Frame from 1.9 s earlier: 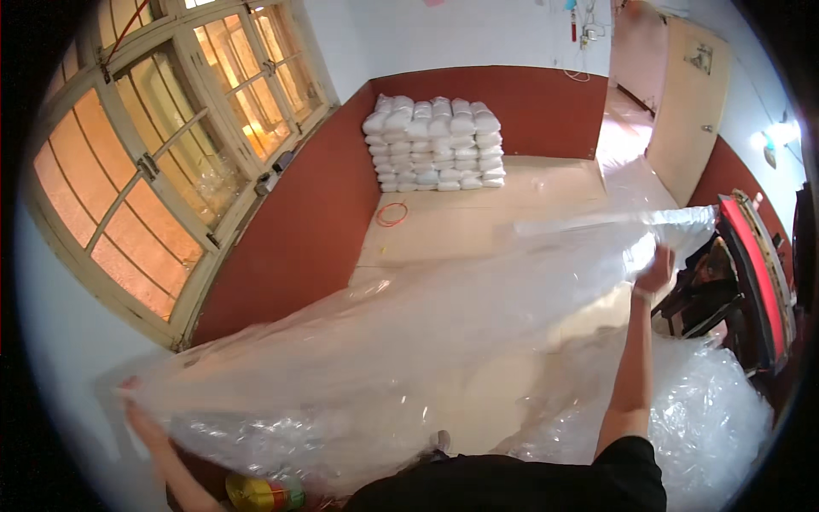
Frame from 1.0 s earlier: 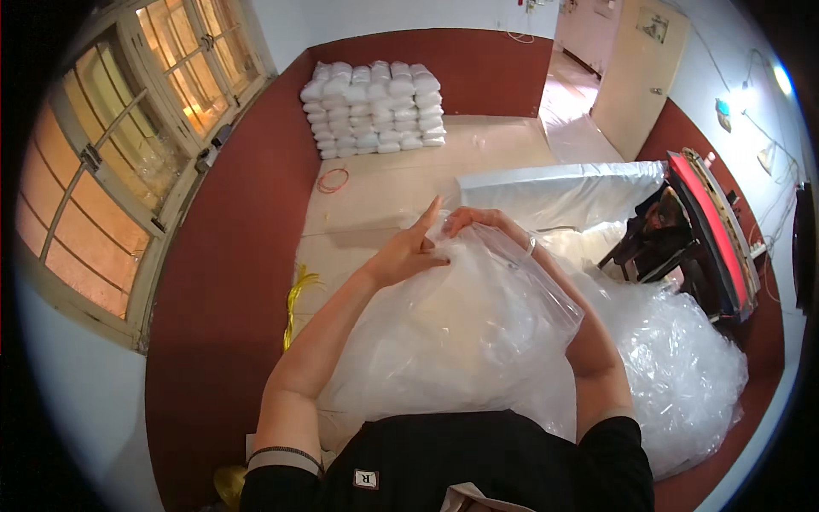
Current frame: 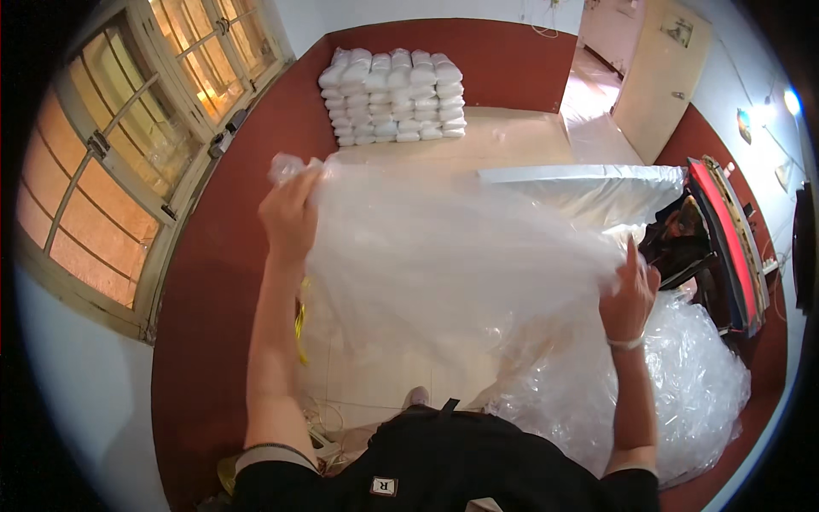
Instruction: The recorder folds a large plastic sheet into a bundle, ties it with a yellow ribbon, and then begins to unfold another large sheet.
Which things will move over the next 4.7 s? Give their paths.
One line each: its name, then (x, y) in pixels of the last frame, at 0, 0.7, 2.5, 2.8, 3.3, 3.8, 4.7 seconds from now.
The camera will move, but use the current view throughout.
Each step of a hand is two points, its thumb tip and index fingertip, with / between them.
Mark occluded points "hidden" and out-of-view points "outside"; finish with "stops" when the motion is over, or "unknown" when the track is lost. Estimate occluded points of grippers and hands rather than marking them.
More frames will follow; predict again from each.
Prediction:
clear plastic sheet: (442, 262) (397, 263) (434, 281) (437, 295) (477, 272) stops
left hand: (321, 209)/(329, 194) (325, 196)/(327, 192) (406, 359)/(387, 360) (403, 348)/(394, 353) (415, 370)/(409, 372) (450, 386)/(449, 385) (514, 369)/(509, 367)
right hand: (600, 285)/(618, 248) (531, 233)/(529, 226) (506, 423)/(509, 416) (508, 410)/(510, 405) (509, 417)/(512, 415) (534, 417)/(541, 413) (634, 417)/(634, 418)

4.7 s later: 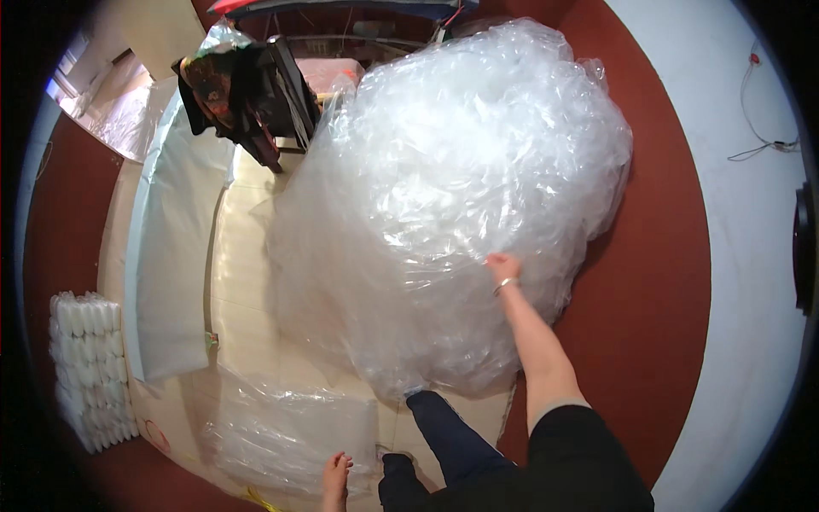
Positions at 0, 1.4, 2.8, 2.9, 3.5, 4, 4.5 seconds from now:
clear plastic sheet: (467, 243) outside outside outside outside outside hidden
left hand: (341, 458)/(340, 452) outside unknown
right hand: (476, 266)/(479, 263) (450, 298)/(451, 290) outside (286, 503)/(267, 497) (332, 366)/(332, 364) (240, 462)/(212, 460) (121, 479)/(115, 482)

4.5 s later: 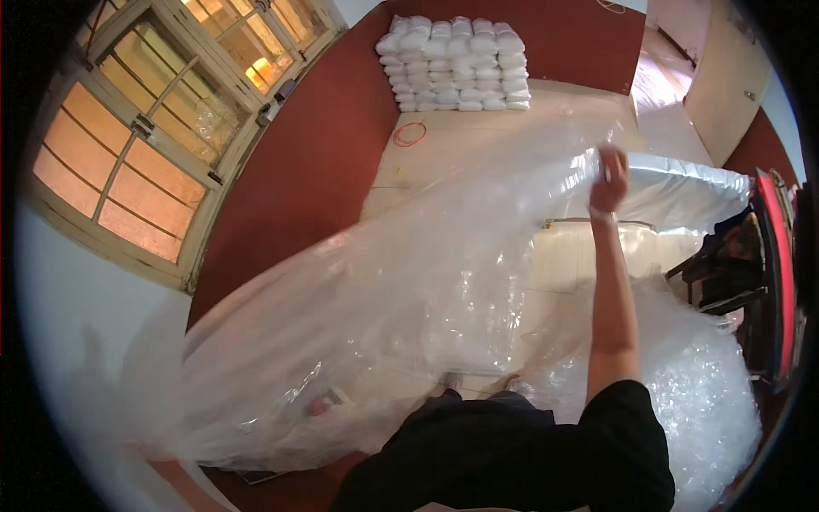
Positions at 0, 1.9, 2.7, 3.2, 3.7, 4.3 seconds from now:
clear plastic sheet: (371, 301) (489, 359) (453, 279) (440, 391) (462, 238) (475, 286)
left hand: (174, 431)/(174, 427) (412, 190)/(415, 157) (309, 197)/(311, 195) (368, 396)/(369, 399) (362, 255)/(363, 247) (408, 347)/(408, 339)
right hand: (597, 170)/(597, 161) (506, 188)/(500, 183) (562, 302)/(561, 246) (528, 405)/(534, 405) (574, 281)/(573, 276) (507, 375)/(511, 365)

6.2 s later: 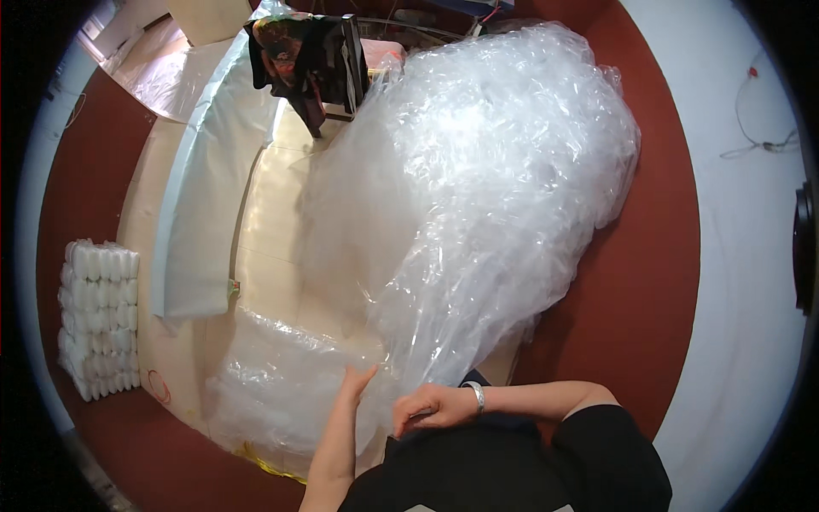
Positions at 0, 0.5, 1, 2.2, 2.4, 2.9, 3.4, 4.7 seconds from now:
clear plastic sheet: (448, 307) (307, 401) (230, 460) (212, 436) (255, 398) (297, 403) (297, 411) outside
left hand: (379, 367)/(357, 360) outside/(159, 503) unknown
right hand: (410, 430)/(402, 433) (389, 485)/(337, 453) (291, 357)/(289, 342) (248, 194)/(238, 180) (299, 239)/(315, 223) (464, 259)/(468, 261) (304, 501)/(302, 504) (289, 322)/(282, 321)

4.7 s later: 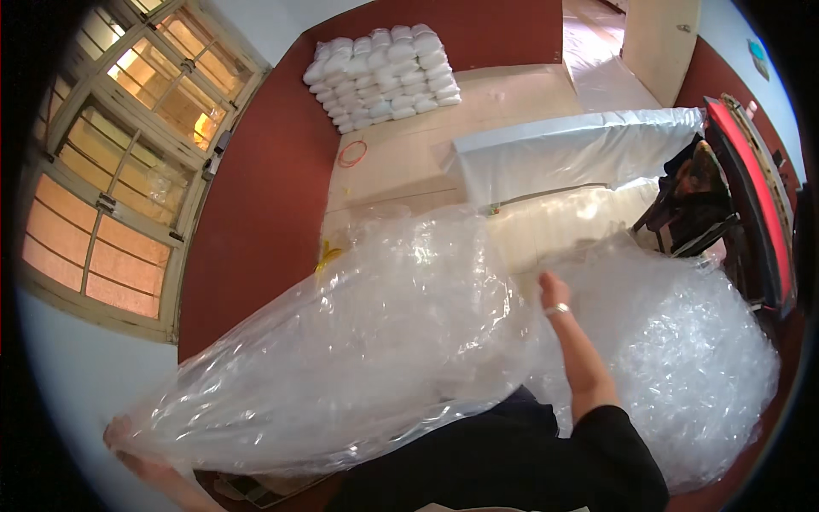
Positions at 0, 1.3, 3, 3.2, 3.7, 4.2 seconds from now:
clear plastic sheet: (365, 352) (435, 337) (396, 250) (405, 267) (433, 285) (433, 285)
left hand: (128, 434)/(121, 420) (289, 310)/(286, 280) (311, 297)/(314, 292) (339, 330)/(341, 325) (397, 373)/(396, 367) (447, 397)/(448, 396)
right hand: (548, 284)/(546, 277) (425, 235)/(411, 238) (498, 273)/(490, 262) (483, 327)/(479, 320) (467, 368)/(470, 354) (576, 352)/(577, 348)

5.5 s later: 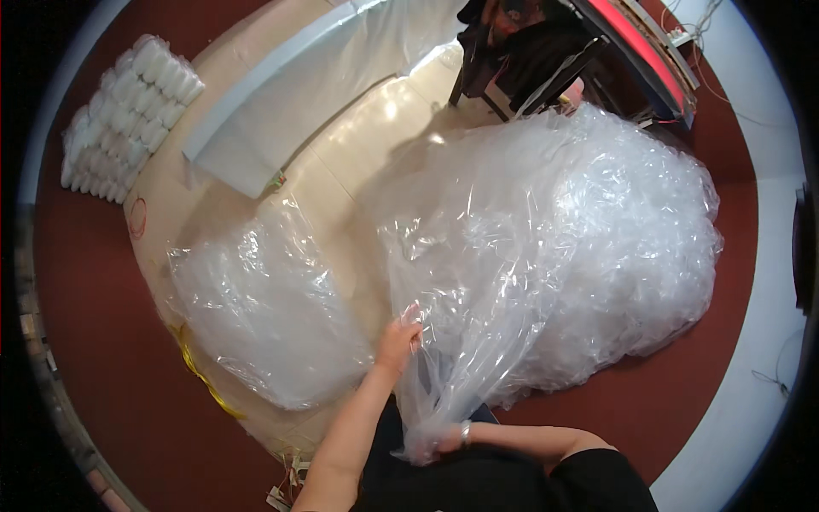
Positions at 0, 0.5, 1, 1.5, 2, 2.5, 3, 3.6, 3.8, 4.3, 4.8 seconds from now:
clear plastic sheet: (473, 282) (473, 309) (407, 383) (275, 372) (375, 339) (364, 399) (277, 472) (275, 446) (260, 443) outside (269, 454)
left hand: (417, 327)/(417, 318) (452, 442)/(459, 423) (238, 339)/(251, 321) unknown
right hand: (435, 452)/(419, 453) (460, 382)/(459, 376) (494, 391)/(486, 381) (507, 217)/(504, 219) (618, 303)/(610, 301) (400, 419)/(381, 412) (443, 335)/(442, 308) (527, 288)/(524, 275) (516, 293)/(515, 291) (253, 251)/(251, 244) (529, 191)/(522, 186)

